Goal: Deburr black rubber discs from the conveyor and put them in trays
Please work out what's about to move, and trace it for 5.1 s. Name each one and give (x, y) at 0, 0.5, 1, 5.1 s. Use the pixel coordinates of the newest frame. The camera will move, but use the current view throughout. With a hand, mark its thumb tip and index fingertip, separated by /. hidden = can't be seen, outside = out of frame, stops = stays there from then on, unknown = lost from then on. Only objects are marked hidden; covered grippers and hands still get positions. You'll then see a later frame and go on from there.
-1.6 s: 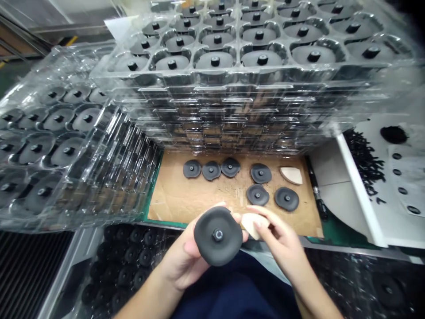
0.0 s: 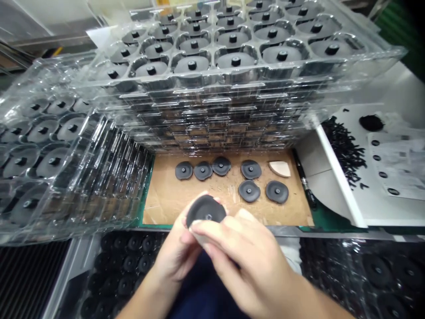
black rubber disc: (207, 217) (216, 227) (209, 245) hidden
white wedge sponge: (201, 237) (233, 224) hidden hidden
left hand: (205, 230)/(209, 198) (201, 242)/(219, 201) (183, 242)/(217, 217) outside
right hand: (213, 240)/(196, 228) (241, 226)/(223, 217) (205, 213)/(186, 215) unknown

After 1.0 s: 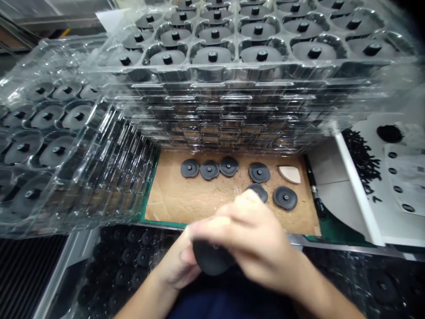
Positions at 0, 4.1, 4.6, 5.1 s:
black rubber disc: (214, 249) hidden hidden (162, 220)
left hand: (197, 252)/(229, 224) outside outside outside

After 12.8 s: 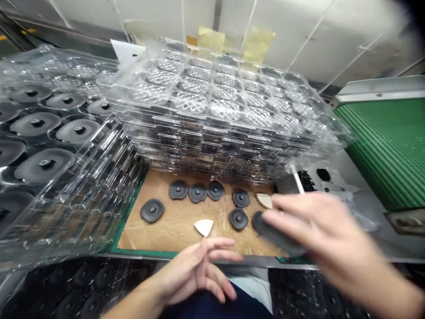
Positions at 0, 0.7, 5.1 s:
black rubber disc: hidden (169, 245) (232, 286)
left hand: (211, 240)/(231, 250) (149, 242)/(169, 223) (238, 301)/(233, 254)

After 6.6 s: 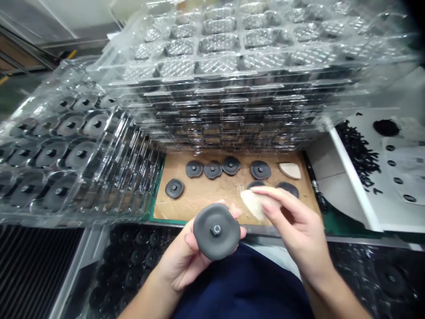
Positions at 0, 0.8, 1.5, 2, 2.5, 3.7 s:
white wedge sponge: (254, 204) (213, 221) (285, 213) (236, 242) (254, 207) hidden
black rubber disc: (216, 231) (227, 225) (234, 221) (225, 225) (226, 239) (241, 264)
right hand: (258, 204)/(248, 194) (249, 233)/(221, 230) (278, 227)/(267, 203) (246, 240)/(226, 232) (257, 206)/(244, 196) (247, 255)/(222, 264)

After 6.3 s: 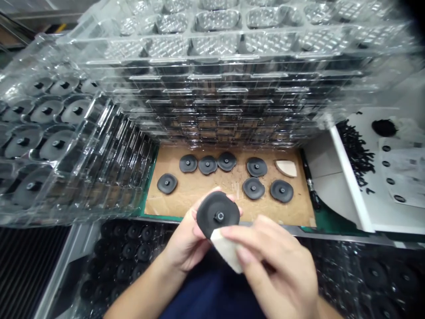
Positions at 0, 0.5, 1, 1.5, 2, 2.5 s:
white wedge sponge: (228, 249) (211, 218) (240, 230) (242, 222) (237, 223) (199, 210)
black rubber disc: (218, 216) (223, 215) (219, 226) (209, 231) (224, 245) (222, 231)
left hand: (221, 232)/(221, 191) (223, 227)/(221, 194) (224, 240)/(226, 200) (203, 236)/(217, 206) (231, 236)/(239, 223) (221, 227)/(226, 202)
right hand: (240, 247)/(224, 238) (237, 245)/(212, 232) (248, 230)/(229, 224) (245, 211)/(237, 207) (241, 223)/(215, 228) (232, 216)/(208, 216)

